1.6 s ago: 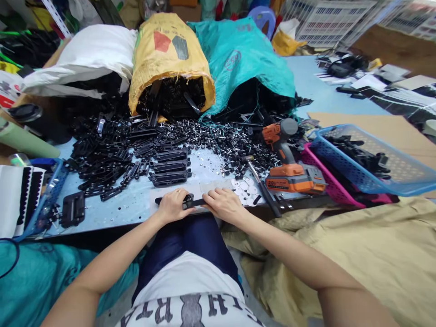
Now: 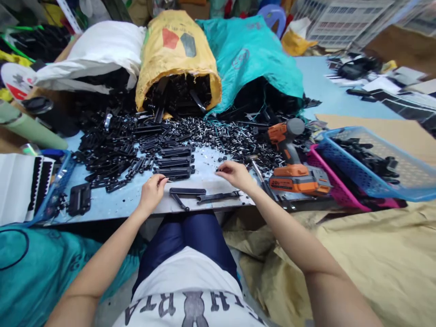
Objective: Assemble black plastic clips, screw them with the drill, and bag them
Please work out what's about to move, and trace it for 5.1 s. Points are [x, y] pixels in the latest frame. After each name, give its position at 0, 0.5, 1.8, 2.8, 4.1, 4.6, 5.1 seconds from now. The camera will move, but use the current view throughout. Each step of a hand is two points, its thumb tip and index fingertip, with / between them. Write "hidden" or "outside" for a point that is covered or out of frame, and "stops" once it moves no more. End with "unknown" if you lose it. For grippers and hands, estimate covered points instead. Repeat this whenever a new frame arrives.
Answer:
black plastic clip body: [187, 191] [189, 192] [192, 191] [205, 290] [169, 174] stops
left hand: [167, 179]/[167, 180] [173, 189]/[174, 190] [193, 204]/[194, 191] [178, 281]/[193, 278] [180, 175]/[176, 160] [165, 152]/[160, 141] [133, 122]/[127, 122]
right hand: [217, 171]/[219, 171] [205, 191]/[205, 191] [190, 169]/[185, 145] [232, 288]/[212, 270] [174, 140]/[177, 132] [192, 108]/[195, 97] [192, 108]/[195, 103]

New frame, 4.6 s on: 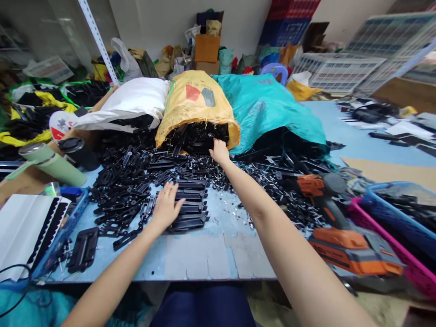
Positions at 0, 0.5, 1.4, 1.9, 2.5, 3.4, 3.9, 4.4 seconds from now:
black plastic clip body: hidden [210, 146] [214, 253] [218, 253] [215, 254] [238, 261] [222, 268] [227, 254]
short black plastic clip arm: hidden hidden hidden hidden [174, 227] [204, 257] [206, 255] [215, 254]
left hand: [182, 200]/[178, 186] [151, 161]/[145, 160] [149, 167]/[144, 167] [155, 162]/[146, 161] [184, 230]/[173, 216] [206, 265]/[208, 246] [208, 264]/[208, 242] [212, 270]/[215, 247]
right hand: [210, 150]/[213, 140] [210, 151]/[213, 145] [215, 263]/[213, 244] [218, 262]/[222, 244] [215, 264]/[214, 245] [245, 275]/[242, 252] [222, 256]/[212, 233] [226, 269]/[219, 236]

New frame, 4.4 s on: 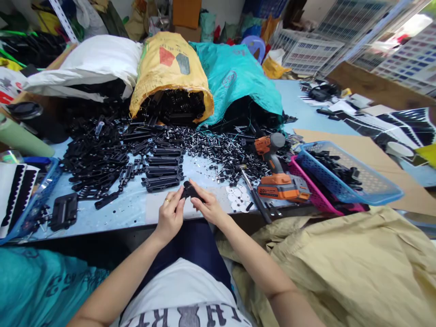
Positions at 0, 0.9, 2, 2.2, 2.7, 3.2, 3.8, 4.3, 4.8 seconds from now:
black plastic clip body: [193, 192] [181, 199] [180, 196] [180, 197] [169, 201] [166, 208] [182, 199] stops
short black plastic clip arm: [184, 193] [171, 208] [176, 214] [175, 215] [183, 207] [180, 209] stops
black plastic link strip: hidden hidden hidden hidden [200, 211] [193, 209] [206, 203] [210, 205] [210, 205]
left hand: [181, 202]/[183, 186] [169, 198]/[160, 188] [177, 202]/[179, 196] [178, 202]/[180, 195] [185, 204]/[188, 197] [190, 212]/[187, 200] [199, 172]/[199, 166] [198, 154]/[200, 153] [165, 184]/[166, 186]
right hand: [191, 200]/[188, 181] [189, 185]/[187, 173] [226, 138]/[228, 132] [223, 163]/[226, 155] [203, 217]/[206, 211] [200, 212]/[202, 205] [209, 206]/[210, 197] [223, 146]/[221, 144] [211, 172]/[211, 170]

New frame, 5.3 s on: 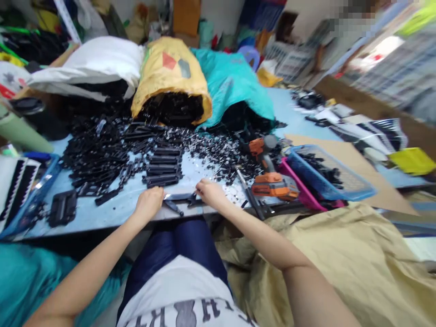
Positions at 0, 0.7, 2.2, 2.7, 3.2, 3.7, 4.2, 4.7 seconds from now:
left hand: [163, 194]/[161, 197] [165, 191]/[162, 196] [177, 209]/[173, 216] [173, 210]/[170, 217] [170, 206]/[168, 212] [168, 213]/[169, 216] [181, 208]/[176, 197] [191, 207]/[185, 197]
right hand: [195, 193]/[196, 194] [195, 199]/[194, 195] [168, 204]/[163, 194] [173, 206]/[165, 195] [169, 201]/[160, 190] [169, 206]/[162, 198] [192, 200]/[187, 188] [195, 207]/[190, 196]

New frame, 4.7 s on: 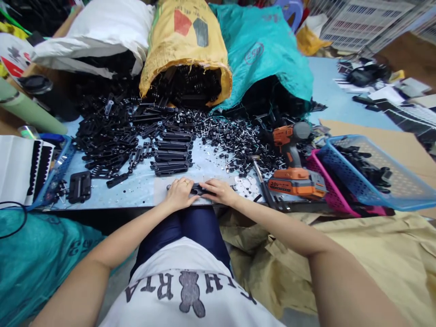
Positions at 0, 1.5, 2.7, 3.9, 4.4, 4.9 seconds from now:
orange and grey cordless drill: [292, 154] [292, 154] [278, 121] [178, 104] [170, 111] [165, 119]
black plastic clip body: [194, 189] [172, 178] [162, 187] stops
left hand: [199, 196]/[194, 186] [186, 186]/[180, 168] unknown
right hand: [204, 197]/[199, 185] [166, 94]/[157, 45] [243, 126]/[252, 121] [172, 125]/[177, 117] [171, 129]/[178, 124] unknown

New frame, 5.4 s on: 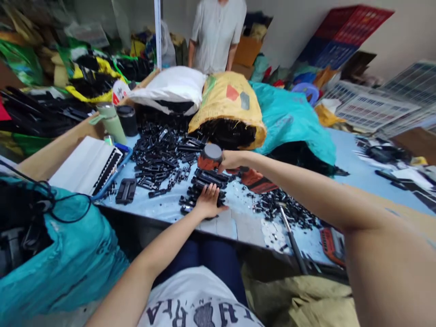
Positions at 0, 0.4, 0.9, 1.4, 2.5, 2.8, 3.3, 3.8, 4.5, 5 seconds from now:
orange and grey cordless drill: [227, 166] [224, 171] [220, 184] [224, 193] [206, 199] [201, 197] [206, 199] [237, 183] [268, 168] hidden
left hand: [227, 209]/[219, 191] [227, 209]/[218, 192] [227, 209]/[218, 193] [227, 208]/[219, 194] [225, 210]/[217, 194] [224, 211]/[217, 195] [223, 211]/[215, 196] [223, 211]/[217, 196] [219, 185]/[218, 176] [219, 185]/[217, 177]

